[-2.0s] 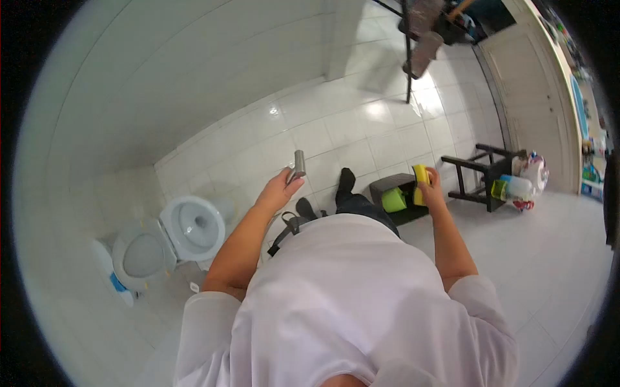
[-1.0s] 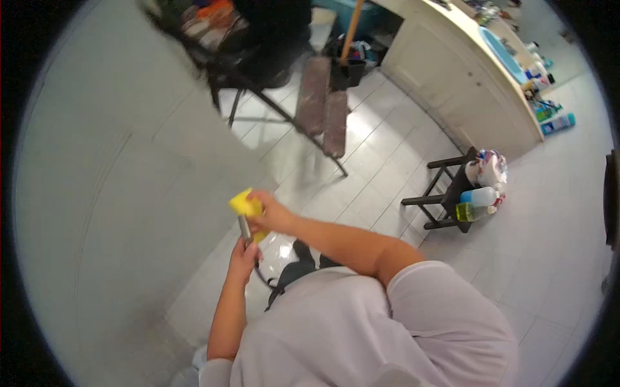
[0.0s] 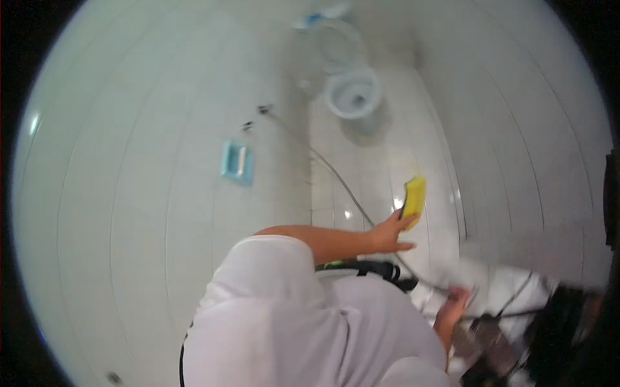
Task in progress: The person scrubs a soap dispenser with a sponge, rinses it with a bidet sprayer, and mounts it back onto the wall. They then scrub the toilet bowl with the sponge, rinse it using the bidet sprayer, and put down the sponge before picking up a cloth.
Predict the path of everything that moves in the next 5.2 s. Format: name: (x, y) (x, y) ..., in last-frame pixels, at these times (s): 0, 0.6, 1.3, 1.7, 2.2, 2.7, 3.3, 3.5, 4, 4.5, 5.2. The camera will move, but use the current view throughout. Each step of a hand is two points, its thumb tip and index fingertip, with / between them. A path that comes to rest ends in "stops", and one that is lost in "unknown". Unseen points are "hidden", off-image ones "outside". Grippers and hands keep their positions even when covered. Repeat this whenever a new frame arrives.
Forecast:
yellow sponge: (414, 200) (355, 183) (352, 233) (351, 249) (344, 252) (307, 236) (287, 252) (284, 256) (285, 257) (287, 256) (303, 251)
chrome bidet sprayer with hose: (467, 296) (474, 285) (471, 286) (475, 269) (453, 278) (429, 280) (372, 258) (365, 257) (361, 249) (349, 218) (403, 246)
left hand: (412, 247)/(415, 214) (367, 212)/(363, 190) (366, 255)/(362, 239) (364, 270)/(360, 254) (358, 272)/(352, 257) (323, 254)/(317, 239) (299, 264)/(296, 254) (296, 267)/(293, 258) (296, 270)/(293, 260) (299, 269)/(295, 259) (313, 266)/(311, 256)
right hand: (466, 288)/(457, 287) (475, 272)/(465, 278) (473, 275)/(466, 282) (473, 255)/(467, 262) (451, 269)/(446, 274) (425, 272)/(420, 279) (370, 261)/(375, 259) (366, 260)/(369, 257) (355, 249)/(364, 249) (341, 217)/(349, 220) (397, 241)/(402, 248)

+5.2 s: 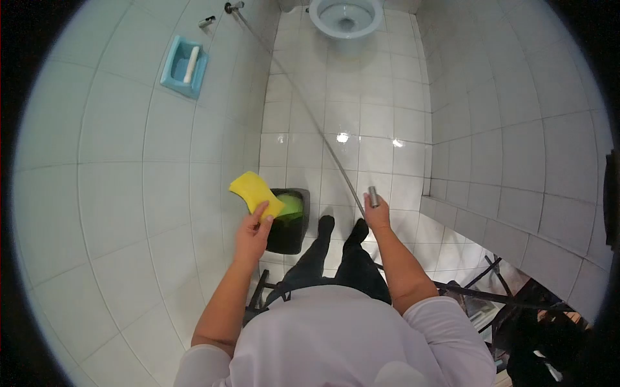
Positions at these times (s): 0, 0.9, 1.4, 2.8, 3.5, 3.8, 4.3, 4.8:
yellow sponge: (256, 194) (297, 199) (301, 204) (295, 200) (203, 147) (241, 132) (303, 200) (271, 285)
chrome bidet sprayer with hose: (373, 197) (362, 182) (415, 169) (436, 171) (453, 126) (411, 114) (359, 129) outside
left hand: (269, 216)/(266, 202) (297, 220)/(295, 205) (299, 223)/(296, 208) (300, 216)/(296, 199) (229, 167)/(214, 144) (258, 151)/(249, 140) (317, 206)/(308, 199) (298, 283)/(289, 280)
right hand: (368, 191)/(371, 199) (364, 176)/(367, 178) (410, 159)/(407, 170) (431, 161)/(427, 172) (439, 116)/(438, 124) (393, 113)/(400, 115) (352, 146)/(353, 136) outside

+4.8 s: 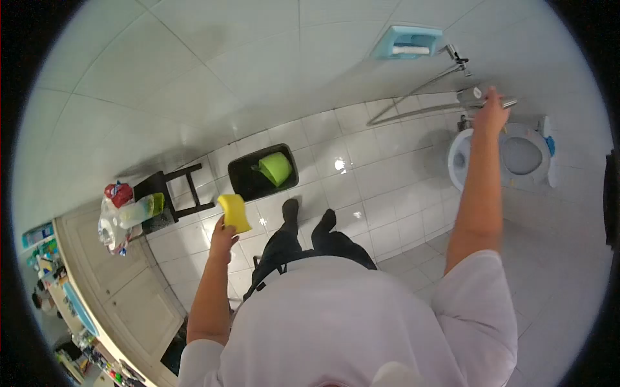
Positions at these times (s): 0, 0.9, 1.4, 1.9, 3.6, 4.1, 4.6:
yellow sponge: (233, 213) (261, 174) (262, 188) (240, 187) (160, 222) stops
chrome bidet sprayer with hose: (502, 104) (479, 44) (465, 48) stops
left hand: (233, 224)/(228, 211) (261, 189)/(251, 181) (260, 195)/(258, 192) (234, 194)/(228, 198) unknown
right hand: (492, 87)/(495, 93) (472, 35)/(475, 39) (452, 85)/(450, 88) (424, 160)/(423, 154) unknown

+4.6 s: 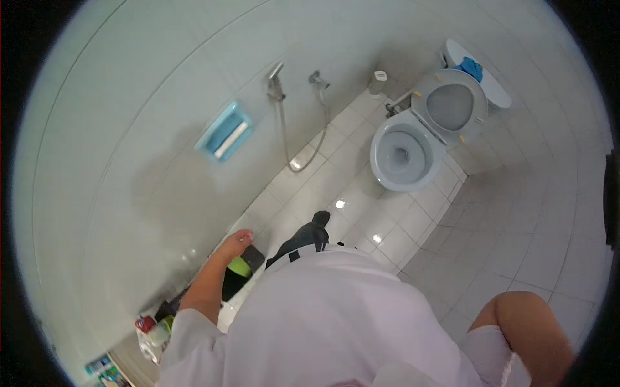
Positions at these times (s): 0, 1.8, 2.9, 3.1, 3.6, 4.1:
blue cloth: (471, 68) hidden hidden hidden hidden (443, 167)
left hand: (253, 237)/(252, 232) (325, 262)/(316, 263) (310, 321)/(297, 323) (299, 323)/(282, 332) (222, 363)/(204, 366) (285, 235)/(274, 228)

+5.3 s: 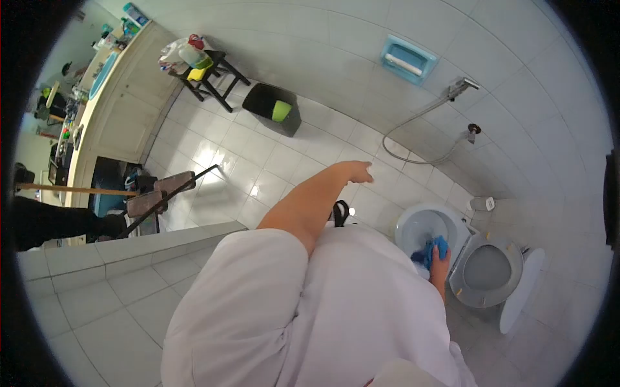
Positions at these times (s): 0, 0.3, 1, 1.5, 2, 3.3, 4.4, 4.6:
chrome bidet sprayer with hose: (464, 85) (464, 85) (462, 85) (466, 91) (481, 75) (380, 91) (414, 153) (397, 147)
blue cloth: (435, 251) (393, 168) (238, 175) (234, 185) (213, 173) (218, 183) (227, 155) (226, 159)
left hand: (369, 181)/(370, 156) (393, 186)/(395, 159) (233, 175)/(229, 169) (230, 186)/(224, 183) (212, 174)/(206, 170) (218, 182)/(213, 177) (227, 157)/(222, 150) (227, 160)/(223, 153)
right hand: (436, 242)/(445, 242) (401, 170)/(405, 162) (453, 85)/(458, 90) (456, 78)/(459, 83) (474, 62)/(478, 71) (371, 88)/(379, 97) (406, 148)/(410, 157) (390, 146)/(396, 152)

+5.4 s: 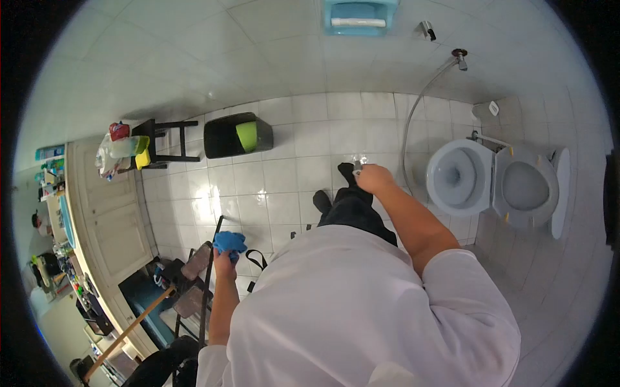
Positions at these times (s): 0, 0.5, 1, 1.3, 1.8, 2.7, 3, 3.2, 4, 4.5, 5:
chrome bidet sprayer with hose: (358, 169) (333, 166) (371, 163) (396, 177) (427, 165) (470, 13) (449, 37) (448, 56) (469, 9) (442, 18) (443, 20)
blue cloth: (230, 244) (228, 248) (230, 245) (228, 240) (227, 240) (242, 255) (247, 245) (248, 240) (244, 248) (249, 254) (158, 181)
left hand: (232, 245)/(223, 234) (230, 249)/(222, 242) (231, 248)/(224, 239) (230, 243)/(224, 235) (230, 243)/(224, 234) (245, 257)/(234, 249) (250, 247)/(240, 239) (250, 243)/(240, 237) (249, 253)/(237, 245) (246, 258)/(236, 256) (167, 192)/(157, 189)
right hand: (357, 173)/(363, 172) (337, 168)/(340, 167) (369, 165)/(375, 168) (390, 177)/(396, 180) (419, 161)/(423, 168) (464, 6)/(460, 12) (436, 32)/(439, 46) (436, 51)/(440, 65) outside/(456, 6) (432, 12)/(434, 19) (379, 95)/(380, 93)

